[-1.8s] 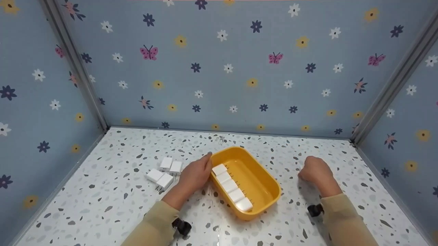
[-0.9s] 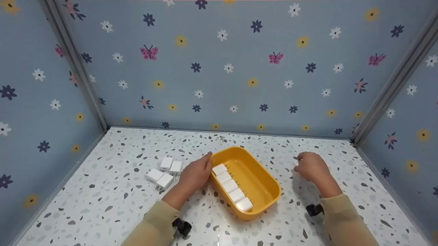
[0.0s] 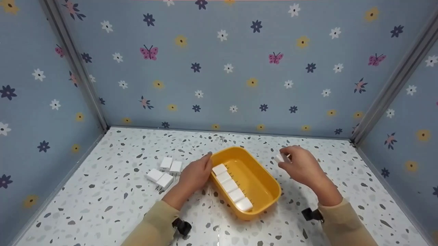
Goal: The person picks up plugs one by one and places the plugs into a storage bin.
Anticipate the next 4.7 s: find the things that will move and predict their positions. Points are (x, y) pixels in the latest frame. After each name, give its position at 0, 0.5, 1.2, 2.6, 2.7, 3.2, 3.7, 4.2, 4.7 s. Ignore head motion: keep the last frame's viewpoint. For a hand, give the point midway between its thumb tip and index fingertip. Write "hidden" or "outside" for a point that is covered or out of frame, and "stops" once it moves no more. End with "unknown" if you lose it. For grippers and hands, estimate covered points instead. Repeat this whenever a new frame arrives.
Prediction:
white plug adapter: (279, 159) (274, 162) (262, 177) (256, 203) (256, 203) (257, 205) (257, 206) (254, 209) (253, 209)
right hand: (274, 154) (266, 159) (254, 175) (249, 198) (249, 198) (249, 199) (250, 199) (248, 202) (248, 203)

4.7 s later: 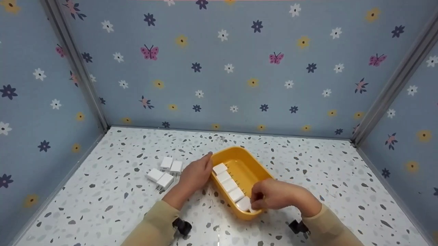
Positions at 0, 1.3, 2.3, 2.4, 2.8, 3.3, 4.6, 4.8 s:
right hand: (248, 203) (244, 202) (245, 189) (246, 183) (256, 165) (264, 165) (264, 173) (264, 173)

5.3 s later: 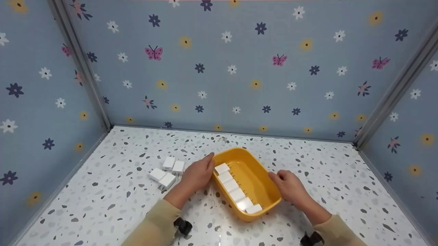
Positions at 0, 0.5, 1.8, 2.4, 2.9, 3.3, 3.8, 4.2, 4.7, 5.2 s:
white plug adapter: (169, 163) (169, 163) hidden hidden hidden hidden (174, 152) (181, 150) (197, 150) (208, 150)
left hand: (209, 153) (198, 145) (169, 153) (167, 158) (166, 161) (165, 160) (169, 149) (178, 146) (196, 144) (208, 143)

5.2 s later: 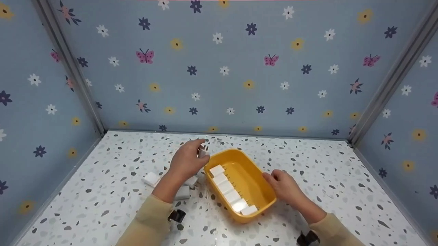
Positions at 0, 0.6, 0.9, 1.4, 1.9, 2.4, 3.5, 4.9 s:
white plug adapter: (202, 152) (216, 154) (224, 155) (229, 156) (232, 159) (234, 164) stops
left hand: (202, 145) (217, 148) (223, 150) (227, 153) (229, 157) (231, 159) (226, 166) (217, 153)

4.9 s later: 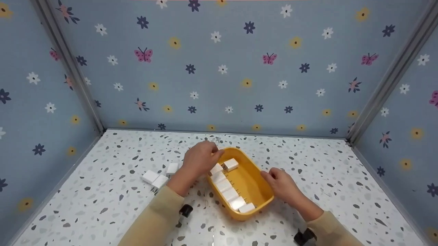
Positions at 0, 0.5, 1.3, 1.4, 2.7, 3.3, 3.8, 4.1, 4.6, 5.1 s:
white plug adapter: (150, 177) hidden hidden hidden (153, 177) (153, 176) (151, 173) (150, 168) (155, 162) (164, 156)
left hand: (215, 151) (191, 148) (157, 158) (156, 160) (148, 174) (150, 173) (149, 171) (148, 167) (154, 159) (164, 152)

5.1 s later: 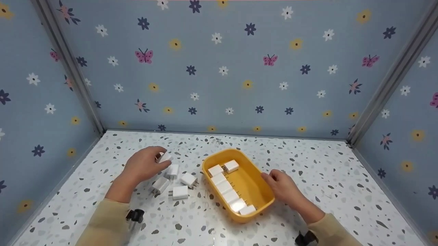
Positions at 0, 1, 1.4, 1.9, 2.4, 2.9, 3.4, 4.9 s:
white plug adapter: (164, 158) (183, 151) (193, 150) (207, 153) (220, 157) (229, 160) (237, 164) (240, 172)
left hand: (164, 153) (183, 148) (193, 148) (207, 150) (218, 156) (226, 160) (236, 161) (235, 171)

